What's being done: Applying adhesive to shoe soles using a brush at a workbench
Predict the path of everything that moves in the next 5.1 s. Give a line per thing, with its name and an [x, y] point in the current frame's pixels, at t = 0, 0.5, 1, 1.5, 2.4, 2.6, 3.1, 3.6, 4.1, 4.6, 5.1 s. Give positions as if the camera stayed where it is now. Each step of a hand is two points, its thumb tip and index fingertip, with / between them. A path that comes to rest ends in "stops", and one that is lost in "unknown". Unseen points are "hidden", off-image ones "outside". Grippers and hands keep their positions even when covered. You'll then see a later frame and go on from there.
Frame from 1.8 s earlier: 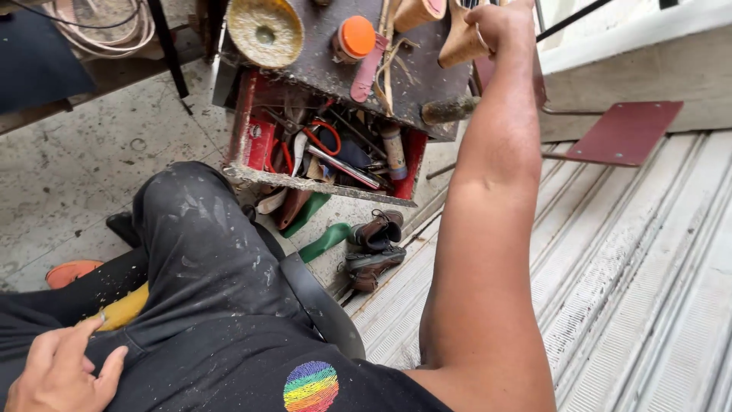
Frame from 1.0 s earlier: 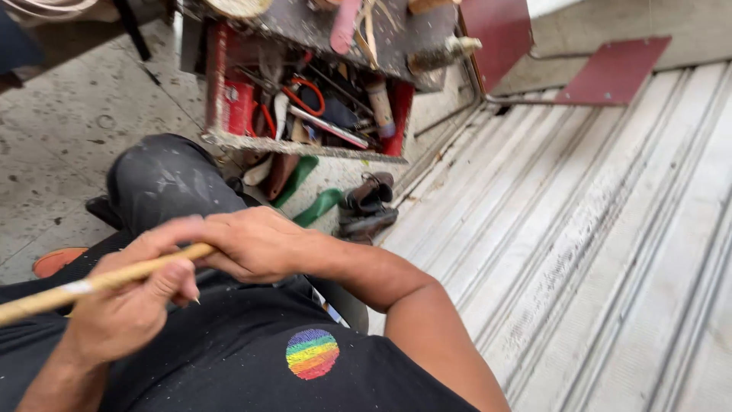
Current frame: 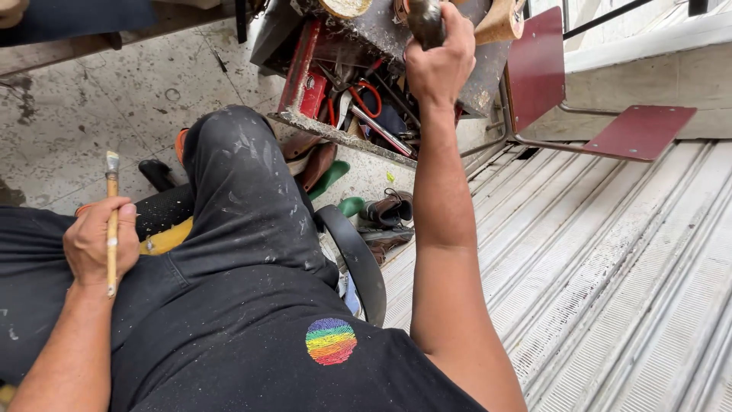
long wooden-handled brush: [112, 227] [109, 225] [110, 225] [111, 224] [67, 232] [73, 198] [423, 59] [463, 113] [515, 183] [463, 129] outside
glue-crusted squeeze bottle: [424, 19] outside outside outside [497, 78] stops
cork wedge shoe sole: outside outside outside outside outside outside outside outside [354, 111] [230, 190] [221, 190]
left hand: [126, 207]/[125, 199] [123, 207]/[123, 201] [124, 207]/[124, 202] [125, 207]/[125, 202] [89, 203]/[88, 198] [91, 209]/[93, 204] [233, 226]/[188, 161] [175, 260]/[132, 221] [338, 231]/[314, 166] [231, 228]/[200, 195] [218, 225]/[188, 188]
right hand: [418, 37]/[438, 11] [409, 26]/[405, 12] [409, 14]/outside [412, 25]/outside [481, 73]/[516, 82] [464, 100]/[480, 101] [406, 64]/[403, 63] outside [396, 168]/[422, 156] [447, 118]/[398, 97] outside

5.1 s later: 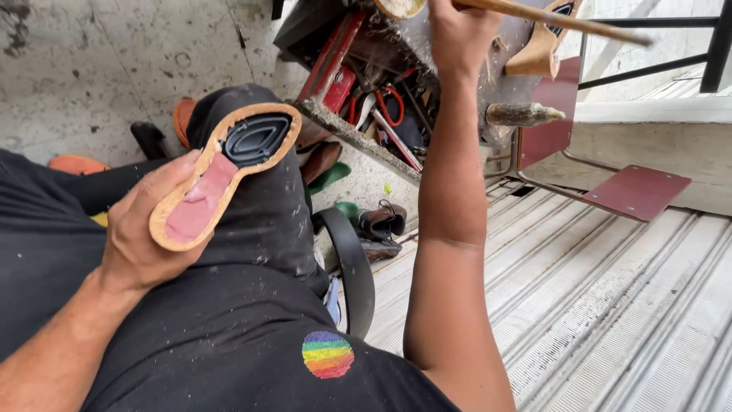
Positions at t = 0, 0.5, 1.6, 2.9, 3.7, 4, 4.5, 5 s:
long wooden-handled brush: [538, 16] hidden [375, 179] [438, 153] [371, 170] [399, 200] [397, 176] [401, 137]
cork wedge shoe sole: [223, 172] [223, 160] [225, 185] [233, 183] [222, 186] [226, 186] stops
left hand: [212, 210]/[187, 163] [209, 204]/[184, 153] [221, 225]/[197, 185] [213, 220]/[195, 187] [219, 225]/[193, 185] stops
right hand: outside/[444, 8] outside [272, 146]/[280, 142] [326, 132]/[337, 131] [260, 163]/[268, 159] [293, 138]/[299, 146] [265, 166]/[276, 166] [273, 168]/[283, 168]

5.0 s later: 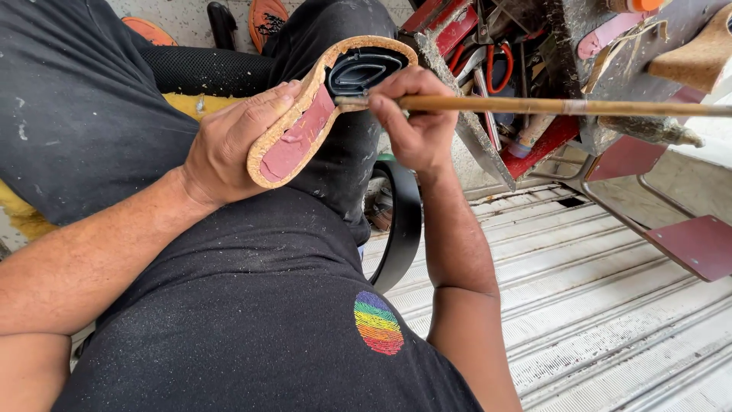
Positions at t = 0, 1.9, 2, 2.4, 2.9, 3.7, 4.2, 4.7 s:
long wooden-handled brush: [538, 106] hidden hidden [649, 72] [488, 157] [497, 137] [471, 187] [523, 158]
cork wedge shoe sole: [326, 106] [336, 81] stops
left hand: [294, 143]/[288, 95] [303, 132]/[297, 69] [300, 130]/[291, 71] [286, 116]/[283, 63] [296, 117]/[285, 67] stops

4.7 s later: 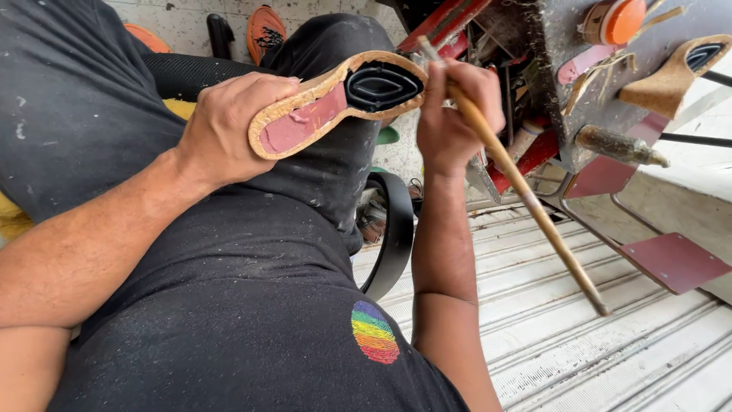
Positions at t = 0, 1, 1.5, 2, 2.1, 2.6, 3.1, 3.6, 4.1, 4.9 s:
long wooden-handled brush: [512, 175] [499, 145] [467, 226] [473, 205] [486, 179] outside [705, 14] [512, 178] [534, 213] [653, 199]
cork wedge shoe sole: [340, 101] [342, 102] [342, 104] [342, 105] [340, 105] [334, 91] [337, 92] [355, 87] [343, 90] [270, 216]
left hand: [298, 128]/[294, 87] [301, 132]/[295, 89] [315, 131]/[299, 94] [310, 133]/[297, 92] [299, 130]/[295, 92] [295, 121]/[287, 72] [293, 117]/[287, 69] [333, 106]/[317, 73] [334, 111]/[313, 71] [235, 169]/[293, 159]
right hand: [427, 70]/[434, 79] [381, 91]/[389, 98] [342, 131]/[359, 141] [347, 130]/[362, 141] [379, 90]/[388, 98] outside outside [388, 128]/[418, 121] [371, 129]/[405, 130] [364, 144]/[435, 130]

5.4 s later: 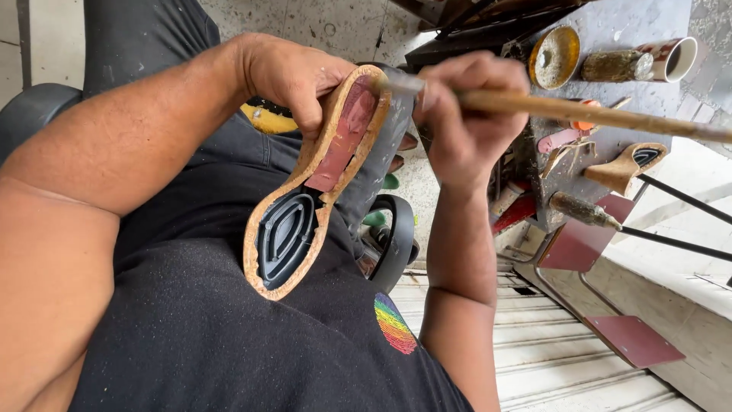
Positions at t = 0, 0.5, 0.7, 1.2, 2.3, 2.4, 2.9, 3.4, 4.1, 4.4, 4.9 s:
long wooden-handled brush: [560, 110] [480, 232] [516, 254] [547, 175] [540, 258] [540, 262] [548, 268] [543, 276] [544, 292] [614, 254] [630, 177]
cork wedge shoe sole: [318, 185] [314, 187] [311, 195] [272, 188] [315, 148] [321, 125] [343, 136] [349, 137] [379, 142] [392, 165] [396, 139]
left hand: [313, 142]/[352, 145] [303, 137]/[344, 144] [303, 144]/[341, 148] [287, 145]/[315, 138] [328, 101]/[334, 89] [333, 84]/[341, 81] [342, 117]/[358, 103] [348, 125]/[372, 112] [375, 130]/[400, 121] [394, 139]/[410, 142] [387, 121]/[410, 111]
right hand: [427, 94]/[454, 93] [364, 181]/[373, 193] [370, 173]/[381, 188] [450, 111]/[462, 121] [490, 174]/[499, 183] [495, 176]/[501, 186] [513, 182]/[520, 192] [520, 198]/[530, 203] [528, 217]/[533, 222] [532, 216]/[537, 216] [579, 102]/[588, 106]

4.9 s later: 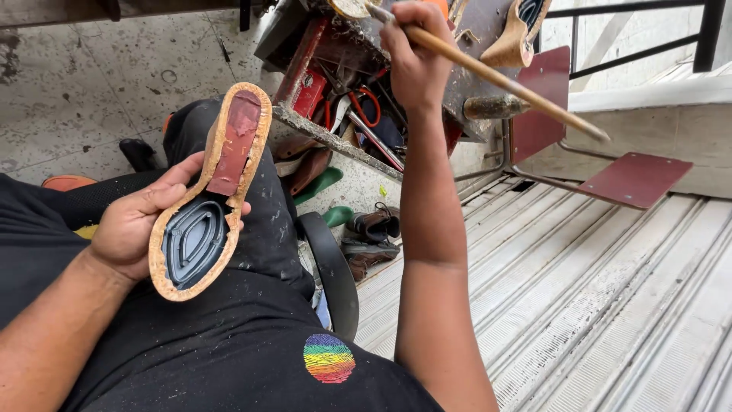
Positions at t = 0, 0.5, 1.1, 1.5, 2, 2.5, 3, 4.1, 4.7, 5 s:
long wooden-handled brush: [486, 72] outside [506, 10] [481, 63] [340, 210] [359, 159] [360, 206] [395, 102] [366, 93] [323, 258]
cork wedge shoe sole: [215, 195] [183, 205] [200, 166] [205, 169] [208, 182] [208, 187] [205, 186] [211, 188] [209, 187] [221, 178]
left hand: [180, 191]/[215, 153] [126, 191]/[169, 155] [154, 154]/[194, 141] [163, 158]/[207, 152] [168, 171]/[212, 160] [170, 176]/[212, 157] [174, 178]/[210, 160] [173, 184]/[209, 157] [173, 182]/[211, 157] [187, 179]/[215, 154]
right hand: [388, 24]/[395, 25] outside outside [428, 17]/[436, 11] [238, 197]/[249, 195] [255, 142]/[265, 137] [237, 166]/[249, 166] [282, 107]/[297, 108] [253, 99]/[270, 98] [192, 221]/[210, 220]

